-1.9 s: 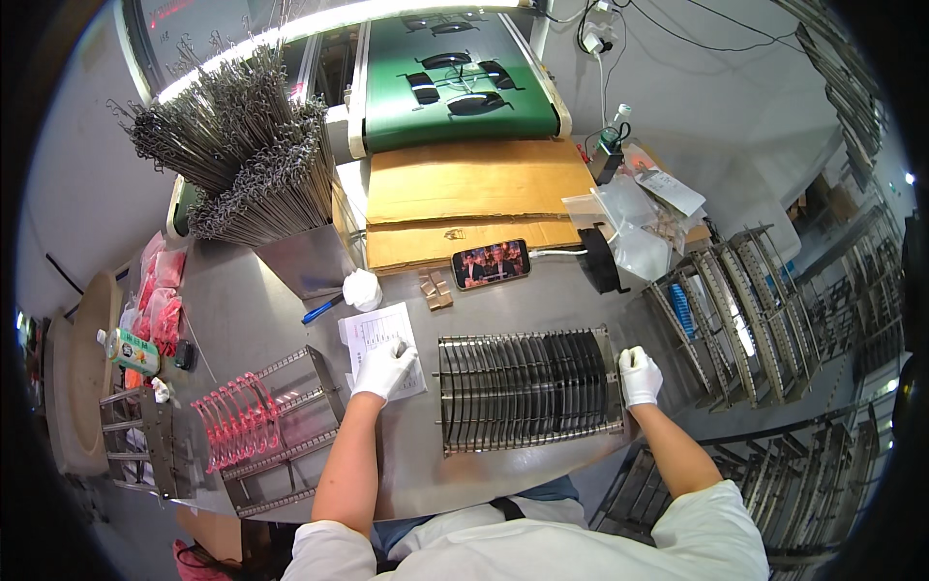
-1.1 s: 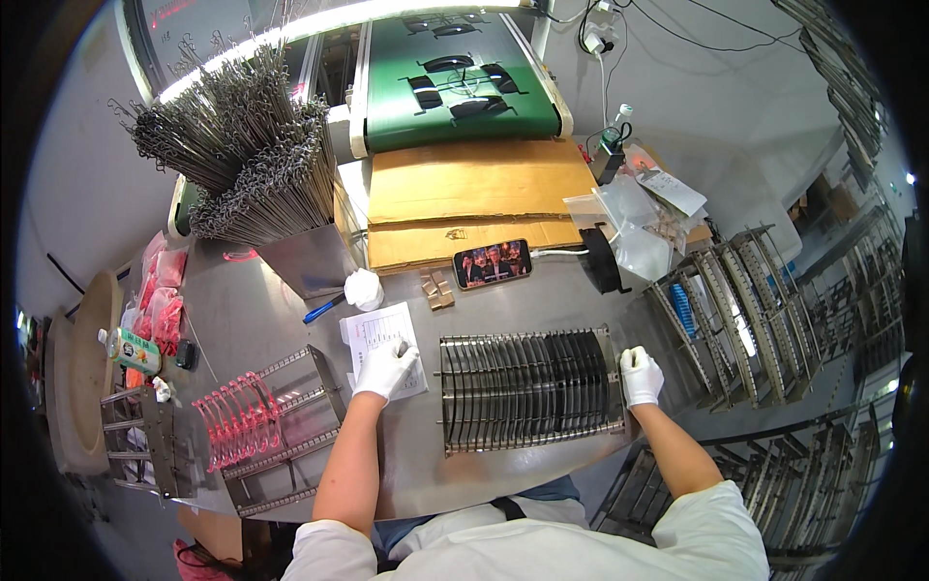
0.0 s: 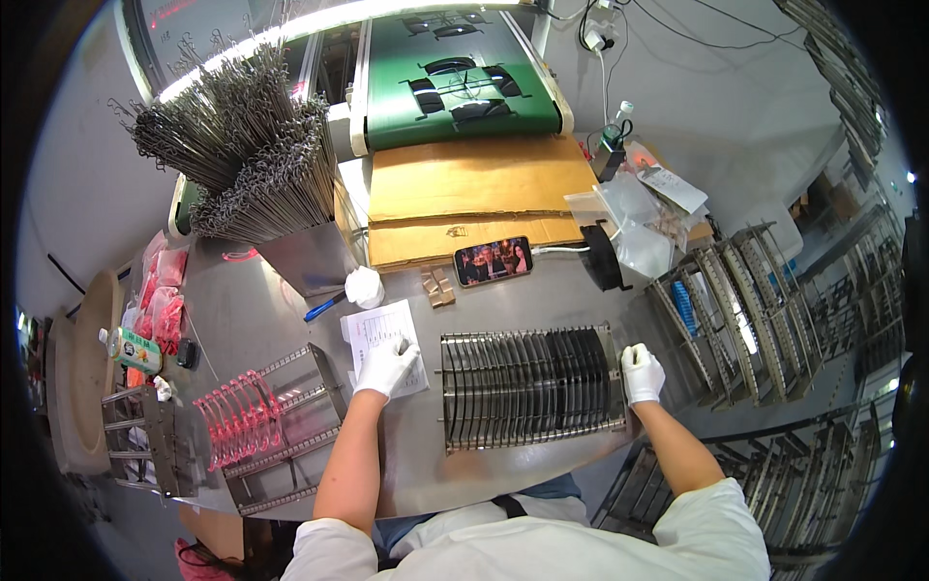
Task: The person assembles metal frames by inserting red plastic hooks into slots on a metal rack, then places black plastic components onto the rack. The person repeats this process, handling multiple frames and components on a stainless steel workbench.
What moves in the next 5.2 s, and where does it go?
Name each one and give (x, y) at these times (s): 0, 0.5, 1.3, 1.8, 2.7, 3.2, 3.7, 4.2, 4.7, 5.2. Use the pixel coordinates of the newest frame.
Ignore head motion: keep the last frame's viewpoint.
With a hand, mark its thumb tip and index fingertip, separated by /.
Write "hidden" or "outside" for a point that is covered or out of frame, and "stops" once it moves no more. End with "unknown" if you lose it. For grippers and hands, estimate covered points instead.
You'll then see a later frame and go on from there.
pink plastic sprue: hidden hidden hidden hidden (239, 259) (180, 352) (375, 380) (381, 404) (436, 247) (415, 205)
pink transparent glasses lens: hidden hidden hidden hidden hidden hidden (486, 331) (502, 352) (484, 361) (475, 315)
pink transparent glasses lens: hidden hidden hidden hidden hidden hidden (247, 348) (250, 390) (368, 183) (329, 152)
left hand: (414, 347)/(409, 354) (414, 348)/(410, 353) (415, 347)/(409, 351) (414, 347)/(408, 351) (228, 265)/(226, 260) (140, 369)/(147, 353) (252, 428)/(263, 401) (267, 464)/(275, 436) (196, 439)/(215, 418) (209, 429)/(228, 403)
right hand: (629, 347)/(633, 356) (629, 348)/(633, 356) (629, 348)/(633, 357) (628, 346)/(632, 355) (630, 349)/(635, 357) (649, 311)/(641, 320) (451, 371)/(443, 342) (474, 374)/(463, 367) (533, 288)/(495, 298) (504, 279)/(466, 281)

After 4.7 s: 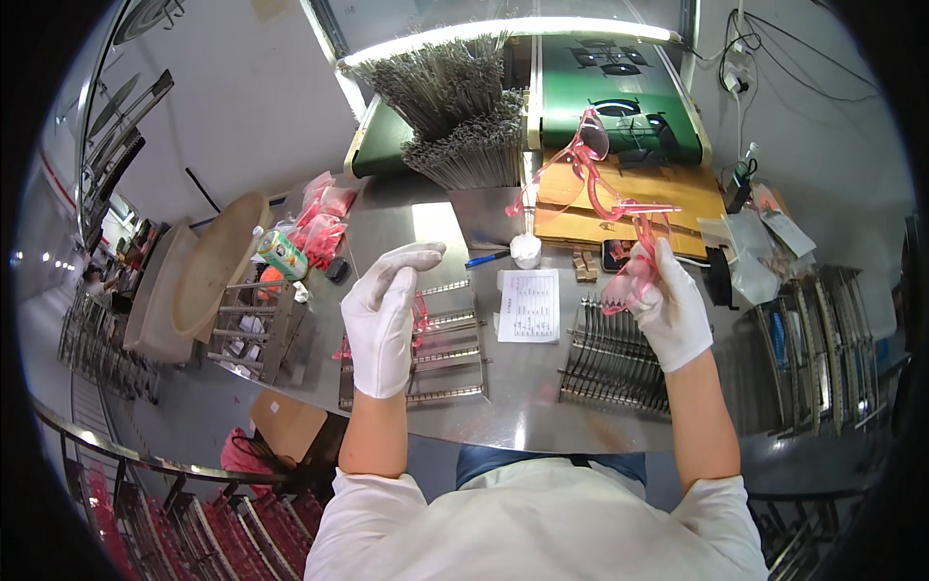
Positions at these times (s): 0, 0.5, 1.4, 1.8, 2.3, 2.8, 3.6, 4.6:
pink plastic sprue: (610, 203) (603, 171) (326, 343) (310, 340) (347, 326) (347, 327) (306, 338) hidden
pink transparent glasses lens: (627, 283) (630, 244) (484, 326) (445, 326) (429, 310) (422, 318) (435, 320) (435, 320)
pink transparent glasses lens: (573, 153) (557, 126) hidden hidden hidden hidden (467, 298) (450, 320)
left hand: (409, 270)/(434, 259) (418, 270)/(438, 261) (349, 348)/(369, 365) (312, 358)/(328, 362) (345, 348)/(357, 355) (349, 348)/(361, 356) (316, 335)/(331, 339) (424, 161)/(406, 139)
right hand: (666, 244)/(641, 248) (650, 230)/(625, 229) (468, 327)/(459, 319) (435, 311)/(436, 318) (422, 301)/(433, 325) (418, 310)/(429, 324) (450, 299)/(447, 293) (426, 397)/(435, 385)

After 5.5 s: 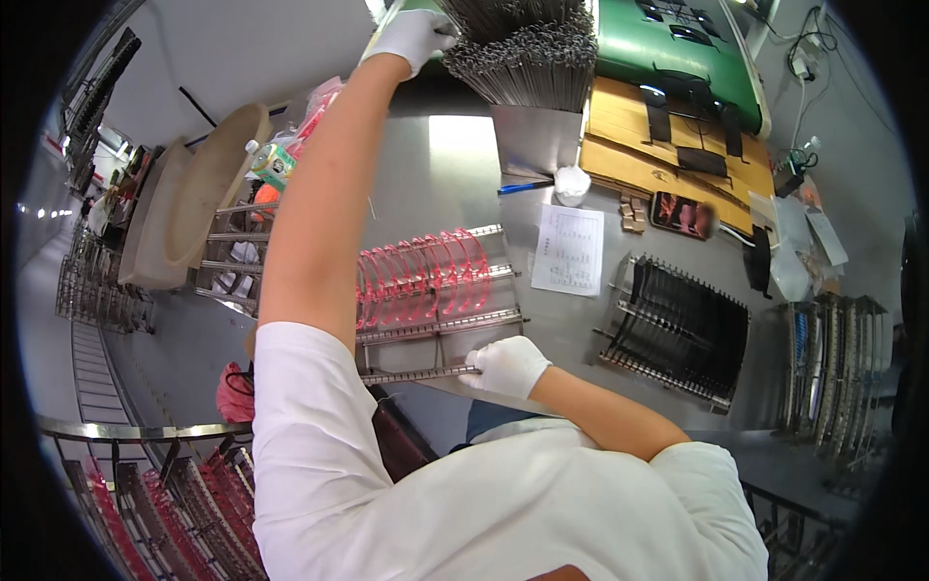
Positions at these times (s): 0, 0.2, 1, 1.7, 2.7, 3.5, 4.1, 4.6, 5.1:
metal slotted rack for pink lenses: (436, 308) (436, 304) (439, 317) (427, 327) (445, 321) (454, 323) (467, 293) stops
thin metal wire rod: hidden (446, 31) (382, 202) (355, 317) (360, 322) (412, 303) (416, 300) hidden hidden
black ring-and-cross sprue: (694, 119) (694, 119) (694, 119) (694, 119) (694, 119) (694, 119) (694, 119) (694, 119) (743, 134)
black visor lens: (701, 160) (701, 160) (701, 160) (701, 160) (701, 160) (701, 160) (701, 160) (701, 160) (717, 180)
black visor lens: (732, 129) (732, 129) (732, 129) (732, 129) (732, 129) (732, 129) (732, 129) (732, 129) (777, 138)
black visor lens: (685, 87) (685, 87) (685, 87) (685, 87) (685, 87) (685, 87) (685, 87) (685, 87) (738, 108)
black visor lens: (656, 115) (656, 115) (656, 115) (656, 115) (656, 115) (656, 115) (656, 115) (656, 115) (685, 137)
left hand: (453, 41)/(447, 31) (444, 34)/(440, 28) (176, 306)/(181, 305) (309, 317)/(314, 316) (308, 323)/(317, 319) (343, 313)/(348, 308) (334, 323)/(333, 311) (335, 328)/(327, 309) (534, 361)/(549, 342)
right hand: (467, 378)/(482, 371) (465, 378)/(481, 370) (477, 373)/(490, 360) (386, 313)/(361, 307) (441, 291)/(412, 282) (470, 278)/(447, 245) (677, 190)/(674, 164) (709, 208)/(701, 177) (715, 219)/(693, 184)

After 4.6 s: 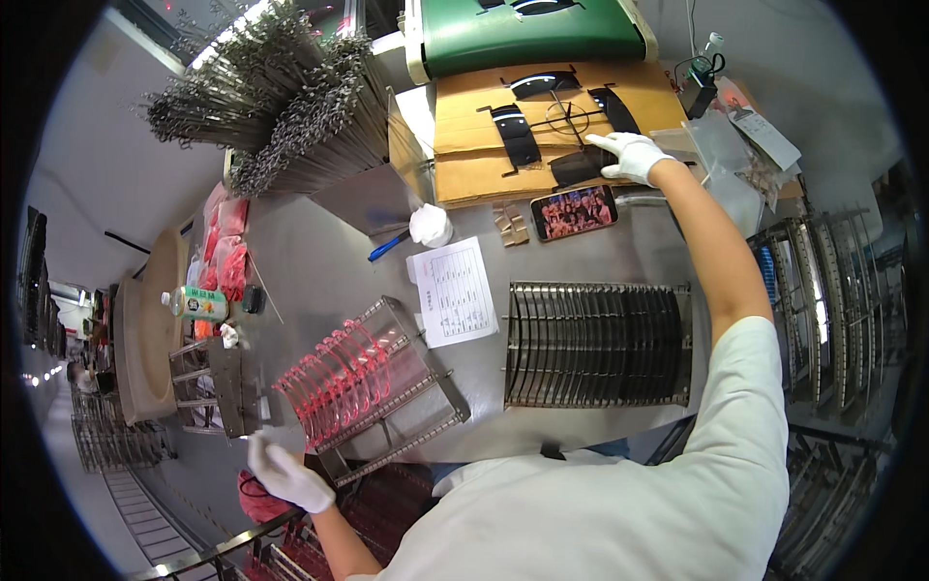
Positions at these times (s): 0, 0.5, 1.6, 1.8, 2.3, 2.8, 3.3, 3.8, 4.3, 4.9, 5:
black ring-and-cross sprue: (566, 119) (569, 117) (732, 83) (789, 127) (798, 140) (789, 152) (794, 166) (784, 162) (553, 212) (486, 255) (450, 255)
black visor lens: (576, 167) (581, 164) (697, 202) (748, 246) (745, 241) (730, 258) (738, 290) (734, 301) (697, 330) (715, 334) (696, 330)
black visor lens: (615, 110) (617, 106) (775, 128) (816, 159) (814, 163) (804, 174) (807, 191) (803, 193) (603, 89) (670, 157) (605, 148)
black visor lens: (543, 84) (546, 82) outside (802, 16) (809, 32) (794, 31) (800, 41) (785, 34) (331, 156) (266, 147) (242, 176)
black visor lens: (515, 135) (517, 134) (658, 25) (761, 66) (767, 84) (750, 106) (769, 129) (753, 146) (478, 396) (380, 418) (366, 417)
left hand: (275, 448)/(263, 435) (448, 423)/(450, 407) (520, 249)/(518, 224) (554, 240)/(542, 199) (548, 229)/(543, 193) (542, 219)/(535, 171) (538, 221)/(533, 171) (539, 206)/(523, 155) (574, 205)/(547, 128) (560, 290)/(443, 159) (496, 296)/(394, 174)
right hand: (610, 171)/(590, 139) (621, 180)/(582, 151) (695, 213)/(697, 157) (738, 262)/(754, 204) (749, 271)/(764, 216) (747, 283)/(757, 227) (751, 301)/(761, 248) (750, 304)/(755, 255) (709, 325)/(711, 261) (716, 341)/(702, 301) (698, 335)/(679, 315)

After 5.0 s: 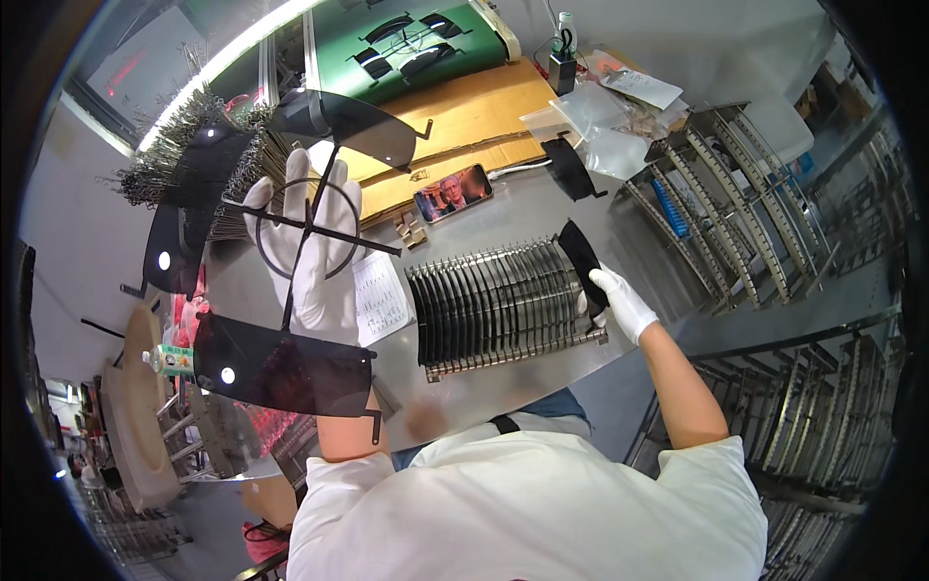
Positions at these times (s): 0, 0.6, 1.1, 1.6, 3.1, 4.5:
black ring-and-cross sprue: (308, 227) (303, 259) (436, 272) (335, 309) (381, 355) hidden
black visor lens: (582, 264) (575, 270) (583, 282) (591, 293) hidden hidden
black visor lens: (351, 126) (350, 149) (520, 209) (596, 251) (586, 282) hidden
black visor lens: (189, 203) (181, 219) (290, 221) (289, 193) (596, 266) (591, 286)
black visor lens: (282, 367) (268, 392) (330, 375) (235, 345) (295, 271) (605, 269)
left hand: (318, 231)/(265, 183) (307, 277)/(258, 206) (445, 294)/(434, 229) (278, 328)/(330, 242) (312, 308)/(414, 316) (166, 377)/(170, 356)
right hand: (593, 272)/(576, 263) (576, 283)/(576, 268) (527, 297)/(549, 196) (604, 264)/(590, 255) (593, 274)/(585, 287) (605, 262)/(592, 286)

